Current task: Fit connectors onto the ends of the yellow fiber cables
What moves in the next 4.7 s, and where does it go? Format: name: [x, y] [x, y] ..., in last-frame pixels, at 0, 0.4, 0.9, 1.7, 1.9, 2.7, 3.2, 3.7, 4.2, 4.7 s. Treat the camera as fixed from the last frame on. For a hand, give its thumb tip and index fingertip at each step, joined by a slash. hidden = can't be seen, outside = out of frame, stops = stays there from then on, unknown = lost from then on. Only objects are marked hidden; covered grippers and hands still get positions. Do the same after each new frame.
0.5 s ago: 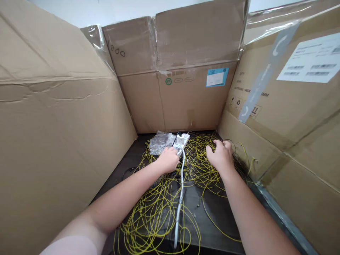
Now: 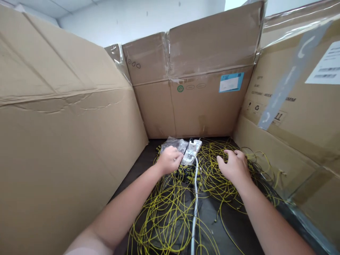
yellow fiber cable: hidden [158, 153] [159, 154] [189, 162] [192, 166] [186, 168] [187, 168] [189, 171] [189, 170] [184, 163]
left hand: [182, 156]/[181, 160] [161, 151]/[157, 153] [159, 154]/[156, 154] [189, 165]/[190, 164] [192, 169]/[192, 169] [185, 165]/[182, 175] [188, 168]/[188, 174] [189, 172]/[191, 171] [190, 175]/[193, 167] [184, 164]/[185, 163]
right hand: [219, 156]/[225, 151] [216, 158]/[221, 154] [214, 160]/[219, 155] [194, 171]/[192, 159] [195, 169]/[191, 160] [191, 171]/[193, 176] [189, 171]/[186, 167] [189, 173]/[193, 178] [190, 171]/[192, 178] [206, 158]/[205, 162]

